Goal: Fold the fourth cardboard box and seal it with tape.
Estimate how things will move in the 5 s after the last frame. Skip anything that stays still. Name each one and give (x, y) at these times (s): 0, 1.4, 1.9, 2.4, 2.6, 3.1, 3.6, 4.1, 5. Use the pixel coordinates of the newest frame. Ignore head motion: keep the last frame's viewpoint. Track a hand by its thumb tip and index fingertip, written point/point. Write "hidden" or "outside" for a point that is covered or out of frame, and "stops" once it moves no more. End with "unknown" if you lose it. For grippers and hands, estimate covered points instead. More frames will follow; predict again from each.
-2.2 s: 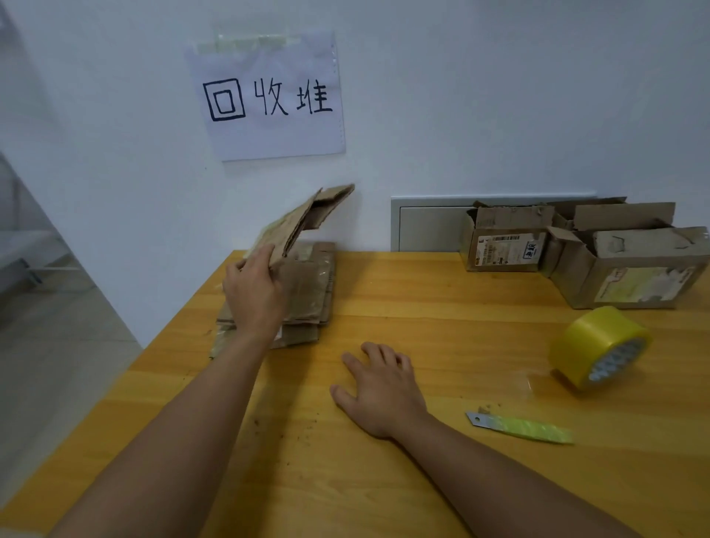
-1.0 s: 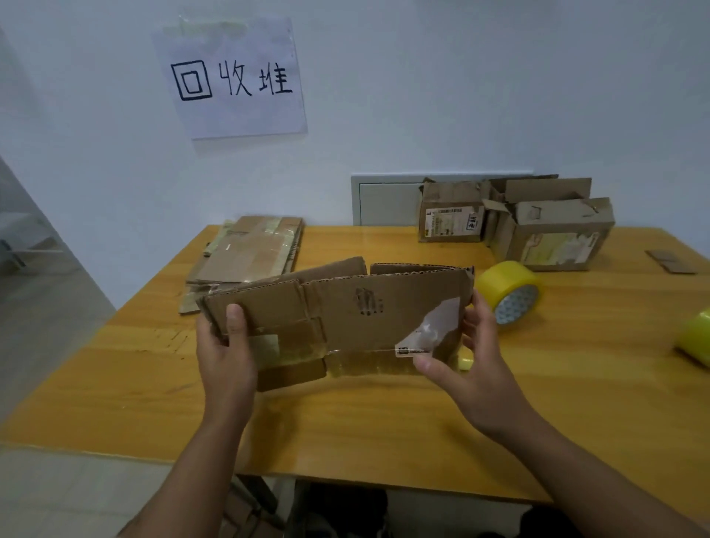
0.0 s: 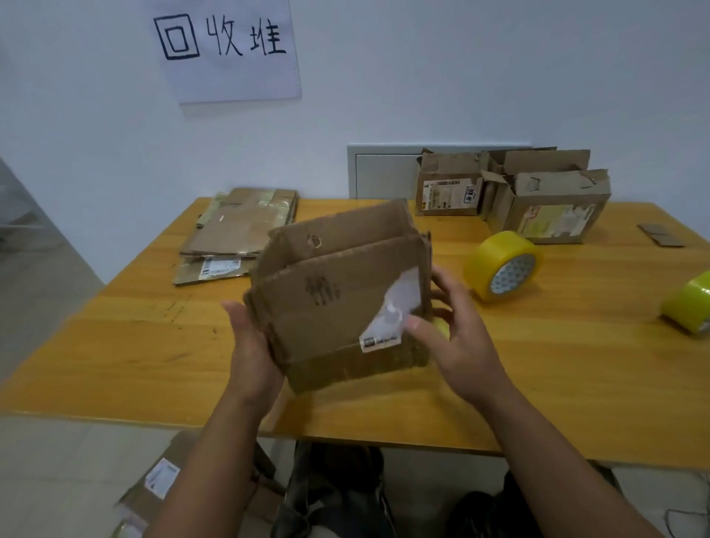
small brown cardboard box: (342, 297) (327, 243) (327, 292) (330, 295) (333, 298) (333, 303) (326, 304) (331, 331) (338, 319)
knife blade with yellow taped handle: (442, 327) (442, 327) (442, 327) (442, 327) (442, 327) (442, 327) (442, 327) (442, 327) (437, 312)
left hand: (235, 290)/(292, 274) (223, 252)/(271, 250) (275, 308)/(263, 277) (263, 284)/(277, 280) (276, 282)/(252, 254) (287, 278)/(277, 244) (280, 283)/(276, 266) (288, 323)/(291, 300) (363, 332)/(339, 296)
right hand: (408, 317)/(420, 261) (408, 239)/(384, 231) (381, 292)/(398, 244) (385, 279)/(373, 275) (379, 285)/(395, 246) (378, 283)/(376, 242) (374, 280)/(371, 254) (379, 324)/(375, 297) (433, 322)/(430, 307)

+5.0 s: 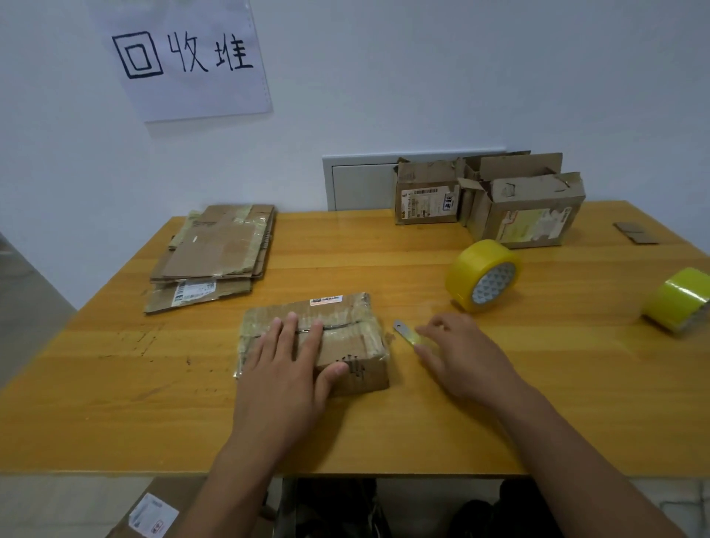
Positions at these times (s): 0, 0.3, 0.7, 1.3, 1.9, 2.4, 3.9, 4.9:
small brown cardboard box: (315, 344) (325, 331) (335, 318) (334, 316) (334, 315) (334, 316) (410, 321) (412, 326)
roll of clear yellowish packing tape: (483, 275) (483, 275) (464, 272) (474, 286) (476, 290) (479, 289) (460, 230) (437, 263)
knife blade with yellow taped handle: (413, 337) (466, 368) (509, 387) stops
left hand: (341, 358)/(317, 319) (363, 349)/(329, 303) (372, 333)/(340, 290) (367, 331)/(340, 291) (368, 333)/(340, 291) (367, 331)/(339, 291) (362, 243)/(397, 276) (378, 271)/(389, 285)
right hand: (415, 339)/(412, 323) (485, 375)/(463, 357) (446, 273)/(444, 246) (445, 261)/(473, 267) (457, 252)/(457, 268) (445, 271)/(472, 269) (448, 181)/(470, 198) (437, 214)/(449, 234)

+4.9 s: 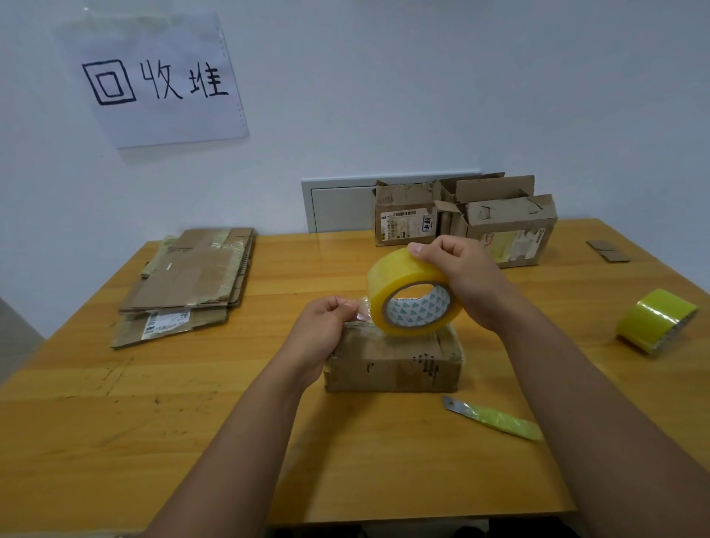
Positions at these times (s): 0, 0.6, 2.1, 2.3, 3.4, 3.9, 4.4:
small brown cardboard box: (394, 357) (394, 357) (394, 357) (387, 354) (380, 338) (377, 336) (375, 336)
roll of clear yellowish packing tape: (414, 292) (437, 296) (403, 300) (404, 299) (417, 280) (431, 283) (426, 285)
left hand: (354, 301)/(366, 316) (340, 302)/(347, 311) (319, 334)/(314, 321) (315, 326)/(319, 320) (349, 325)/(333, 287) (350, 325)/(339, 292) (372, 334)/(353, 292)
right hand: (410, 244)/(423, 264) (418, 254)/(436, 266) (420, 314)/(428, 257) (418, 320)/(428, 280) (433, 281)/(446, 259) (434, 298)/(446, 279) (433, 298)/(446, 282)

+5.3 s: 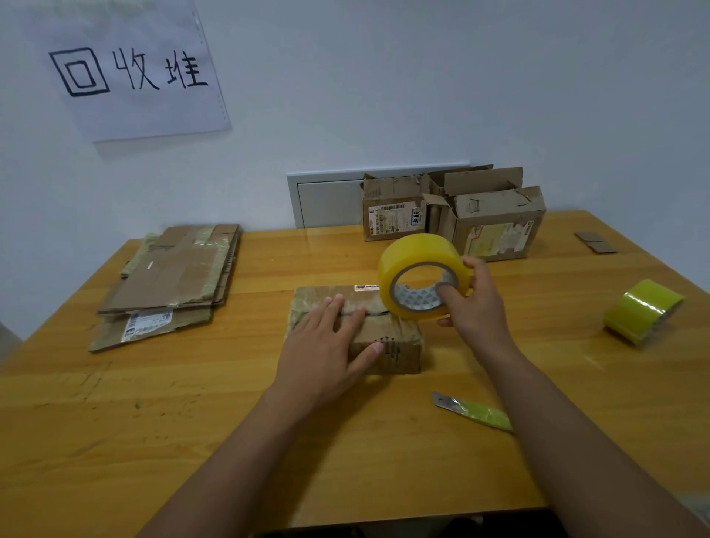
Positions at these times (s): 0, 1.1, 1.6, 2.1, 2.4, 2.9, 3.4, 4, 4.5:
small brown cardboard box: (355, 331) (337, 325) (339, 324) (306, 316) (303, 315) (299, 321) (298, 323) (298, 324) (293, 321)
roll of clear yellowish packing tape: (423, 276) (418, 279) (467, 293) (498, 299) (502, 301) (511, 297) (511, 298) (458, 294) (458, 294)
knife blade with yellow taped handle: (478, 412) (478, 412) (478, 412) (478, 412) (478, 412) (478, 412) (478, 412) (458, 390) (385, 297)
left hand: (379, 342)/(364, 297) (403, 345)/(385, 294) (414, 345)/(397, 294) (376, 313)/(366, 278) (370, 315)/(362, 280) (366, 320)/(362, 280) stops
right hand: (440, 285)/(452, 263) (412, 303)/(426, 294) (479, 309)/(484, 298) (513, 300)/(522, 278) (506, 310)/(520, 301) (525, 300)/(535, 297) (521, 306)/(570, 296) (448, 400)/(466, 399) (394, 291)/(379, 287)

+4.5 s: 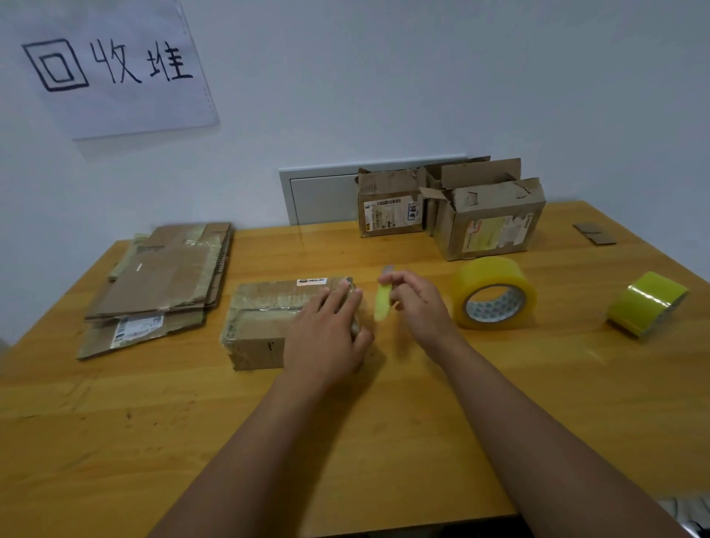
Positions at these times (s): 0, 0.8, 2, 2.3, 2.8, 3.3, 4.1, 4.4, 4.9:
knife blade with yellow taped handle: (384, 295) (388, 333) (377, 347) (412, 350) (404, 397) stops
left hand: (369, 321)/(357, 279) (370, 339)/(360, 286) (362, 343)/(355, 284) (363, 342)/(355, 285) (363, 344)/(354, 286) (357, 346)/(351, 288) (352, 341)/(344, 286) (350, 340)/(341, 281) (348, 306)/(344, 291)
right hand: (393, 289)/(378, 285) (385, 326)/(384, 310) (373, 336)/(368, 329) (408, 339)/(400, 328) (378, 302)/(367, 296) (374, 300)/(376, 313) (357, 324)/(362, 292) (355, 316)/(346, 281) (358, 324)/(337, 298)

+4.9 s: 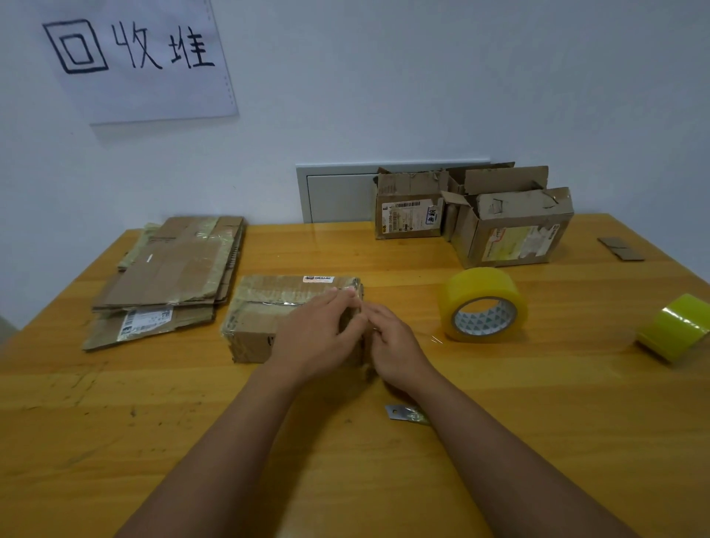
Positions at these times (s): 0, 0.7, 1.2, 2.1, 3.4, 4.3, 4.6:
small brown cardboard box: (293, 318) (290, 295) (289, 295) (294, 297) (314, 279) stops
roll of clear yellowish packing tape: (483, 304) (483, 304) (483, 304) (483, 304) (461, 296) (484, 317) (440, 307)
left hand: (366, 313)/(361, 296) (347, 309)/(340, 300) (344, 307)/(334, 311) (340, 310)/(334, 317) (320, 305)/(325, 287) (326, 316)/(322, 284) (322, 313)/(324, 284)
right hand: (373, 331)/(352, 303) (353, 308)/(344, 290) (348, 302)/(347, 293) (350, 298)/(346, 292) (455, 262)/(467, 274) (453, 283)/(471, 282) (411, 280)/(439, 288)

